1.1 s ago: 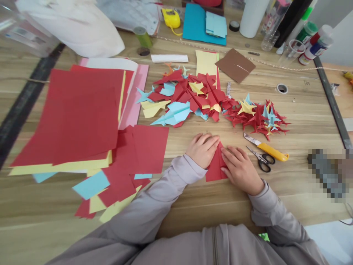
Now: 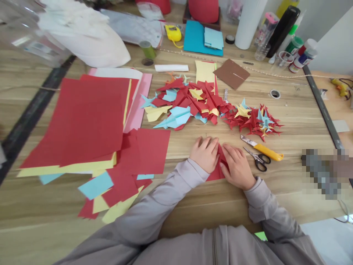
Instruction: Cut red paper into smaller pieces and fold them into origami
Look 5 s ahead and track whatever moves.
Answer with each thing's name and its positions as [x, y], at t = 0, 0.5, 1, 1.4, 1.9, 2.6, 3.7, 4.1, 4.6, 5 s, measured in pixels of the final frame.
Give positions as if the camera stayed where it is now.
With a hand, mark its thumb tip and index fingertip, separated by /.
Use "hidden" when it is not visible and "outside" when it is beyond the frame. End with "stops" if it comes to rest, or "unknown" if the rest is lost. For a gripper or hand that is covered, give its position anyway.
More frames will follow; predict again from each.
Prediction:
left hand: [219, 154]/[219, 143] [218, 155]/[220, 142] [220, 153]/[220, 141] [220, 153]/[220, 141] [219, 153]/[221, 142] [220, 152]/[221, 142] [219, 151]/[219, 137] [217, 152]/[214, 137] [221, 150]/[221, 141] [222, 150]/[221, 140]
right hand: [221, 163]/[220, 148] [216, 160]/[218, 146] [228, 175]/[228, 164] [231, 171]/[229, 160] [221, 155]/[219, 145] [221, 152]/[218, 145] [224, 158]/[220, 151] [223, 158]/[220, 150] [224, 160]/[221, 152] [232, 175]/[228, 167]

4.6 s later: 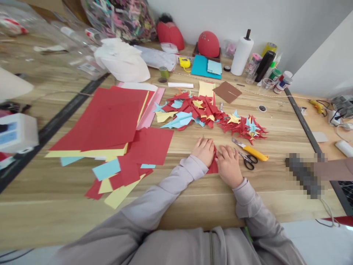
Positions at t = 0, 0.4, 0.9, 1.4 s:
partly folded red paper: [213, 162] [215, 161] [210, 159] [208, 158]
left hand: [214, 150]/[215, 143] [215, 150]/[215, 142] [202, 146]/[203, 142] [201, 148]/[204, 144]
right hand: [217, 159]/[215, 152] [223, 172]/[220, 165] [221, 155]/[215, 149] [212, 151]/[208, 147]

